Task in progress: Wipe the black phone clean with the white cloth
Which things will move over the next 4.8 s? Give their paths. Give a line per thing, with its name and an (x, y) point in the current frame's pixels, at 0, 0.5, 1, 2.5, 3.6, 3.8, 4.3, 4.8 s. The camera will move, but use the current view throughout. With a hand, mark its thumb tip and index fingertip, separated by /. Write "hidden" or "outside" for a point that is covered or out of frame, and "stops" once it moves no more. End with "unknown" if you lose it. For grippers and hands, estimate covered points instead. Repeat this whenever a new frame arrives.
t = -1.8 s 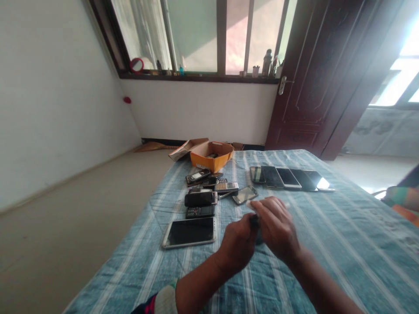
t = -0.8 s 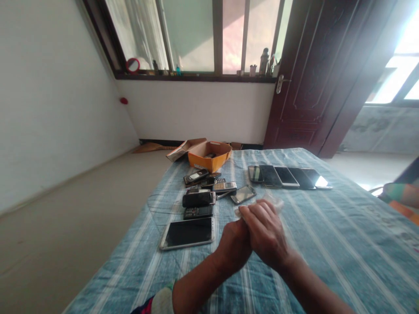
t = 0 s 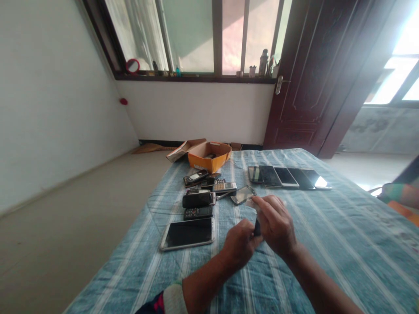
black smartphone: (257, 227) (261, 225) (256, 230) (253, 225) (252, 226) (248, 228) (246, 228) (250, 227)
white cloth: (252, 201) (264, 206) (251, 213) (252, 212) (257, 217) (257, 217) (254, 218) (262, 217)
left hand: (256, 239)/(257, 240) (255, 233)/(257, 238) (253, 231)/(254, 238) (247, 227)/(247, 231) (246, 229)/(249, 229) (247, 233)/(246, 232) (243, 233)/(243, 237) (242, 234)/(242, 238)
right hand: (263, 207)/(251, 201) (271, 199)/(266, 195) (257, 213)/(249, 211) (261, 216)/(249, 217) (251, 224)/(244, 226) (256, 220)/(248, 219) (252, 223)/(244, 223) (260, 217)/(254, 214)

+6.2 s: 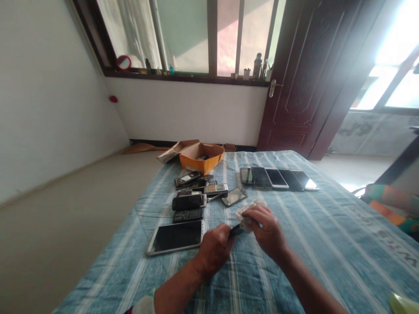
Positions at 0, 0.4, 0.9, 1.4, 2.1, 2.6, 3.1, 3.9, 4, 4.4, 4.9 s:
black smartphone: (237, 229) (232, 234) (238, 230) (256, 218) (258, 220) (242, 230) (240, 230) (240, 232) (237, 233) (238, 233) (243, 228)
white cloth: (248, 218) (242, 225) (244, 226) (236, 235) (237, 236) (257, 224) (240, 233) (252, 229) (243, 234) (246, 230) (261, 223)
right hand: (250, 219)/(241, 219) (247, 217)/(243, 212) (248, 224)/(237, 217) (236, 231)/(232, 239) (240, 231)/(234, 238) (257, 220)/(247, 218) (244, 227)/(233, 231) (253, 224)/(243, 229) (244, 228)/(234, 235) (249, 225)/(238, 229) (264, 219)/(251, 213)

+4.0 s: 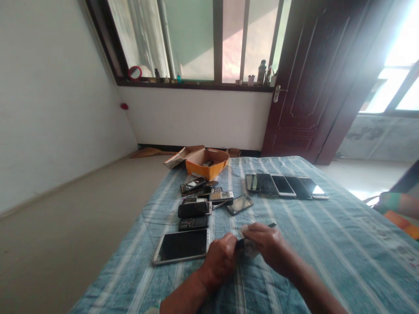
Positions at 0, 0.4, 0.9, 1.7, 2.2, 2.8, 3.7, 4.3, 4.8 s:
black smartphone: (244, 242) (244, 243) (250, 237) (252, 235) (250, 237) (247, 240) (249, 240) (252, 238) (240, 242)
white cloth: (251, 245) (254, 240) (269, 233) (275, 231) (268, 233) (261, 240) (268, 239) (276, 235) (248, 249)
right hand: (252, 238)/(241, 245) (256, 235)/(245, 239) (271, 229)/(258, 222) (274, 228)/(267, 217) (267, 228)/(258, 224) (261, 233)/(249, 237) (266, 234)/(256, 231) (273, 227)/(264, 224) (252, 242)/(249, 253)

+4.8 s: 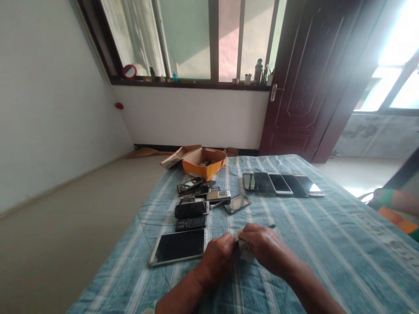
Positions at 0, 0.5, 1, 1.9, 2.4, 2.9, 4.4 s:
black smartphone: (237, 242) (249, 237) (250, 233) (236, 237) (241, 236) (236, 237) (231, 229)
white cloth: (245, 248) (271, 233) (274, 233) (248, 247) (260, 244) (249, 245) (241, 236)
left hand: (236, 246)/(235, 252) (234, 246)/(234, 251) (234, 243)/(233, 250) (238, 240)/(240, 237) (240, 239)/(236, 248) (239, 238)/(234, 251) (240, 237)/(240, 234)
right hand: (249, 241)/(246, 252) (270, 228)/(262, 228) (270, 227)/(265, 228) (249, 233)/(252, 247) (262, 231)/(262, 243) (253, 234)/(254, 246) (245, 229)/(243, 237)

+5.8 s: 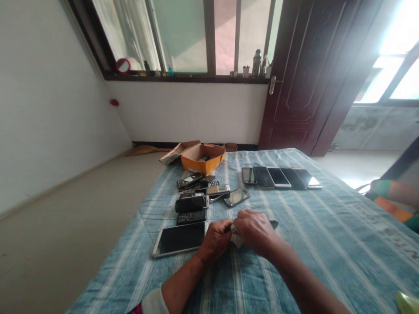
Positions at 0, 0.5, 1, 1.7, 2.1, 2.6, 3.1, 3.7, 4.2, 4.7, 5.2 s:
black smartphone: (252, 226) (239, 229) (246, 229) (248, 229) (251, 227) (250, 223) (239, 226) (239, 224) (237, 226) (240, 231) (237, 222)
white cloth: (236, 235) (248, 235) (264, 232) (267, 232) (282, 235) (277, 224) (242, 222) (250, 219) (241, 221) (235, 222) (251, 222)
left hand: (237, 231)/(237, 237) (238, 232)/(239, 236) (240, 233)/(238, 237) (239, 233)/(237, 236) (240, 231)/(236, 234) (242, 230)/(240, 230) (240, 229)/(239, 222) (238, 222)/(237, 229) stops
right hand: (239, 227)/(240, 233) (252, 226)/(253, 234) (268, 223)/(268, 233) (272, 225)/(272, 233) (275, 223)/(274, 230) (275, 216)/(276, 223) (245, 212)/(245, 217) (256, 211)/(255, 218) (244, 209)/(243, 217) (236, 211)/(238, 219) (249, 211)/(251, 219)

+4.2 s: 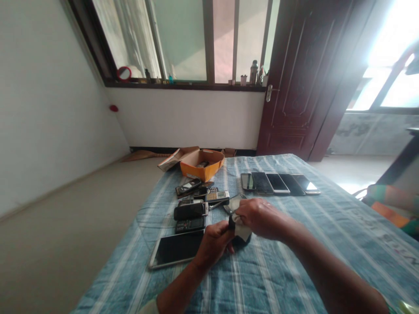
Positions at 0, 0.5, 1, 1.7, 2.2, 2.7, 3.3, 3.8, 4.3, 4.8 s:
black smartphone: (238, 234) (240, 239) (238, 230) (238, 227) (230, 218) (230, 218) (233, 231) (233, 233) (273, 230) (244, 236)
white cloth: (242, 229) (236, 229) (252, 229) (268, 225) (239, 229) (243, 234) (245, 240) (241, 239) (236, 238) (263, 238)
right hand: (244, 216)/(244, 225) (236, 218)/(239, 227) (249, 218)/(252, 227) (257, 208)/(267, 220) (242, 210)/(238, 220) (241, 216)/(241, 225) (244, 230)/(245, 238) (242, 233)/(245, 239) (242, 234)/(244, 240) (260, 231)/(265, 239)

